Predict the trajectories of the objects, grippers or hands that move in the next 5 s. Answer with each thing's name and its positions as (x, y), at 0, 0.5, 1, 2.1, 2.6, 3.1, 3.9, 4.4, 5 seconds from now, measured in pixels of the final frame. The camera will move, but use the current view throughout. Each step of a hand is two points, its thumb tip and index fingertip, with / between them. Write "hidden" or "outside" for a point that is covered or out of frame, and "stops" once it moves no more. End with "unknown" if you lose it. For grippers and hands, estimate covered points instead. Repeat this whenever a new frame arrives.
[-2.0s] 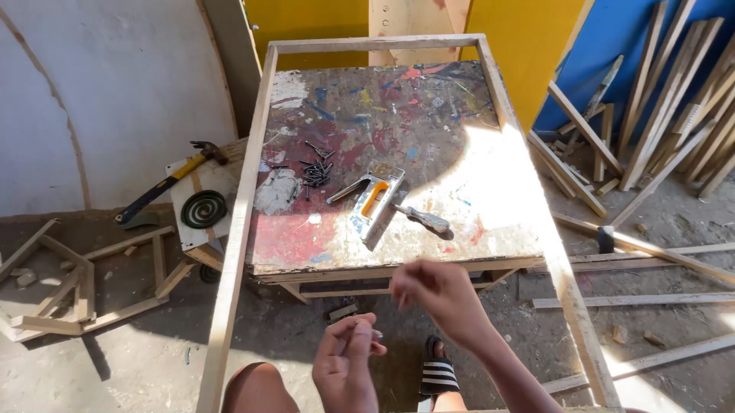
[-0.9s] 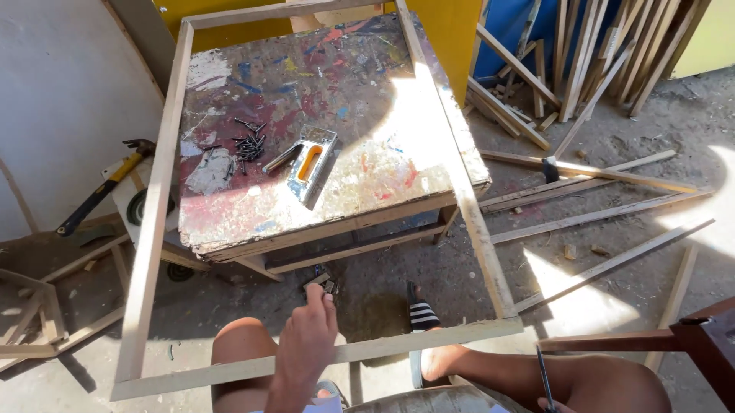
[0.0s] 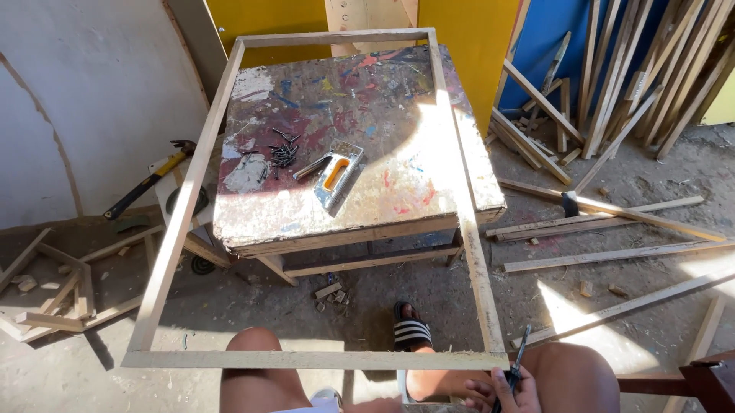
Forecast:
black-handled screwdriver: (514, 369) (507, 369) outside outside hidden hidden outside outside outside
rectangular wooden frame: (459, 184) (430, 169) (463, 211) (484, 259) stops
right hand: (502, 376)/(503, 369) (492, 376)/(488, 365) outside outside unknown

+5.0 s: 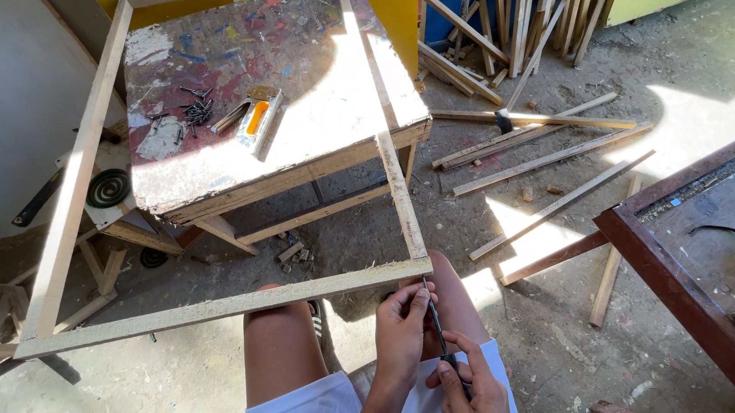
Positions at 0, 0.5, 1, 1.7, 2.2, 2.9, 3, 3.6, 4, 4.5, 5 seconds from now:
black-handled screwdriver: (446, 353) (441, 331) (440, 329) (448, 353) (446, 342) (443, 355) (443, 354) (443, 355) (445, 350) (448, 353) (459, 346)
small black screw: (425, 281) (426, 266) (427, 269) (427, 269) (425, 270) (425, 283) (426, 282) (425, 281) (427, 280) (426, 277) (430, 274)
left hand: (424, 294)/(435, 289) (423, 276)/(427, 281) (402, 288)/(409, 295) (408, 271)/(406, 272) (421, 278)/(437, 291) (424, 295)/(440, 307) (425, 297)/(439, 309) (425, 296)/(440, 304) (425, 293)/(441, 297) (431, 289)/(444, 294) (432, 285)/(446, 287)
right hand: (445, 367)/(447, 338) (439, 351)/(442, 321) (439, 345)/(440, 318) (449, 368)/(452, 343) (447, 361)/(449, 333) (444, 370)/(446, 343) (444, 370)/(446, 343) (443, 368)/(444, 341) (446, 364)/(444, 338) (442, 387)/(470, 368) (486, 364)/(455, 359)

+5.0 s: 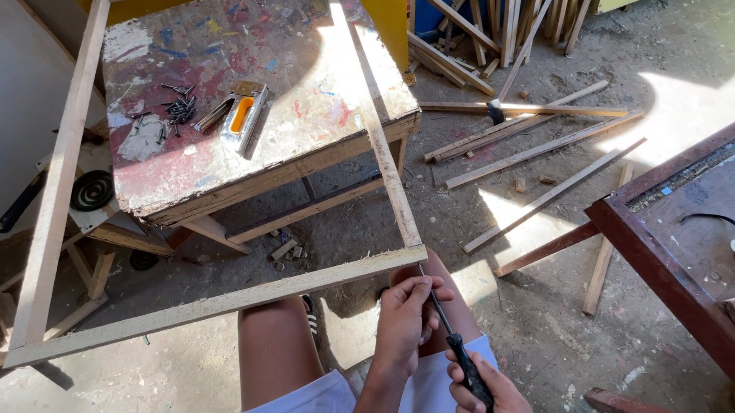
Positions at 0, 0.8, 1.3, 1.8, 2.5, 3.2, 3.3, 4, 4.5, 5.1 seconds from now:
right hand: (481, 357)/(450, 353) (477, 370)/(449, 367) (448, 379)/(462, 364) (470, 365)/(447, 367) (453, 376)/(458, 360) (468, 367)/(467, 350) (446, 370)/(468, 353) (446, 372)/(474, 350) (472, 361)/(450, 357) (473, 357)/(448, 361)

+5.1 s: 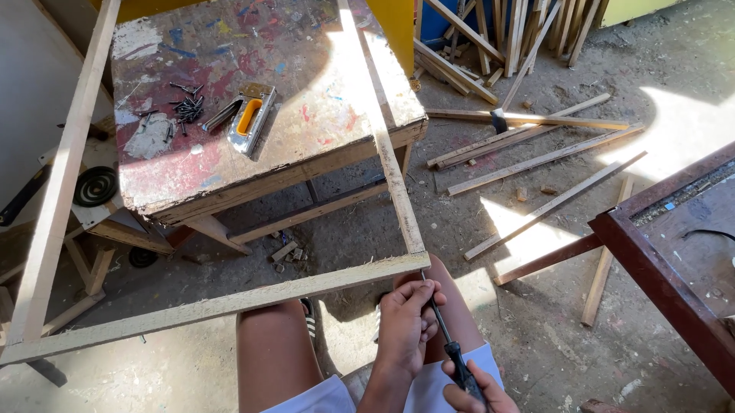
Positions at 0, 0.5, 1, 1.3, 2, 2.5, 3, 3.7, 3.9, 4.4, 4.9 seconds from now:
rectangular wooden frame: (376, 115) (376, 115) (376, 115) (376, 115) (376, 115) (376, 115) (376, 115) (382, 126) stops
left hand: (426, 285)/(437, 287) (428, 285)/(438, 286) (428, 285)/(436, 286) (428, 286)/(437, 284) (427, 286)/(440, 284) (427, 282)/(436, 280) (425, 286)/(436, 285) (415, 239)/(407, 252) (417, 239)/(407, 260) stops
right hand: (473, 364)/(449, 368) (465, 363)/(442, 365) (459, 369)/(449, 361) (471, 364)/(449, 365) (474, 357)/(448, 358) (469, 360)/(463, 353) (446, 379)/(468, 355) (455, 360)/(466, 348) (454, 362)/(466, 351) (478, 358)/(463, 353) (461, 364)/(473, 344)

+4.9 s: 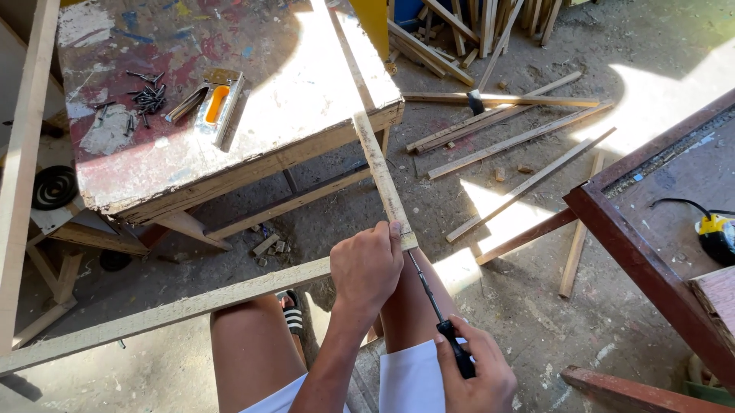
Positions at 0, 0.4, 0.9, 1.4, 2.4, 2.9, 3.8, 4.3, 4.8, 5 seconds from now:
right hand: (440, 344)/(452, 323) (443, 340)/(437, 319) (450, 336)/(440, 320) (435, 344)/(441, 322) (440, 350)/(445, 322) (429, 341)/(440, 326) (457, 327)/(436, 314) (434, 334)/(441, 317) (462, 316)/(442, 307) (458, 309)/(434, 306)

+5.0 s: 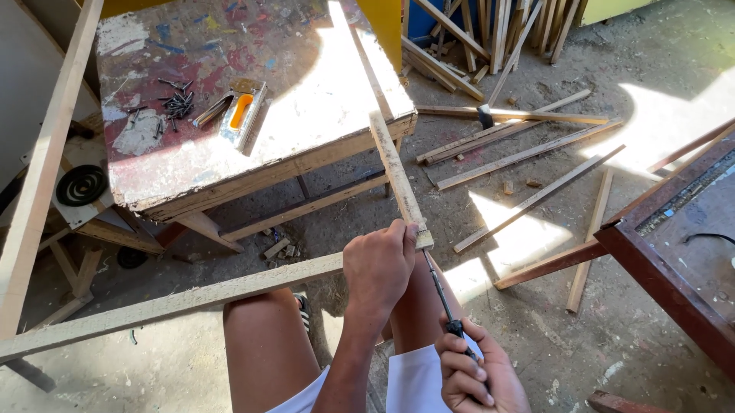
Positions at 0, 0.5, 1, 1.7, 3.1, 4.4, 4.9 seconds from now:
black-handled screwdriver: (454, 326) (454, 322) (451, 311) (455, 318) (454, 311) (448, 313) (448, 314)
left hand: (409, 222)/(398, 244) (408, 223)/(396, 243) (411, 215)/(399, 237) (413, 214)/(402, 234) (416, 215)/(405, 228) (411, 215)/(398, 234) (402, 217)/(394, 215)
right hand: (472, 320)/(447, 316) (447, 335)/(459, 321) (471, 314)/(455, 316) (451, 336)/(465, 319) (449, 327)/(460, 311) (456, 321)/(459, 321) (441, 329)/(460, 314)

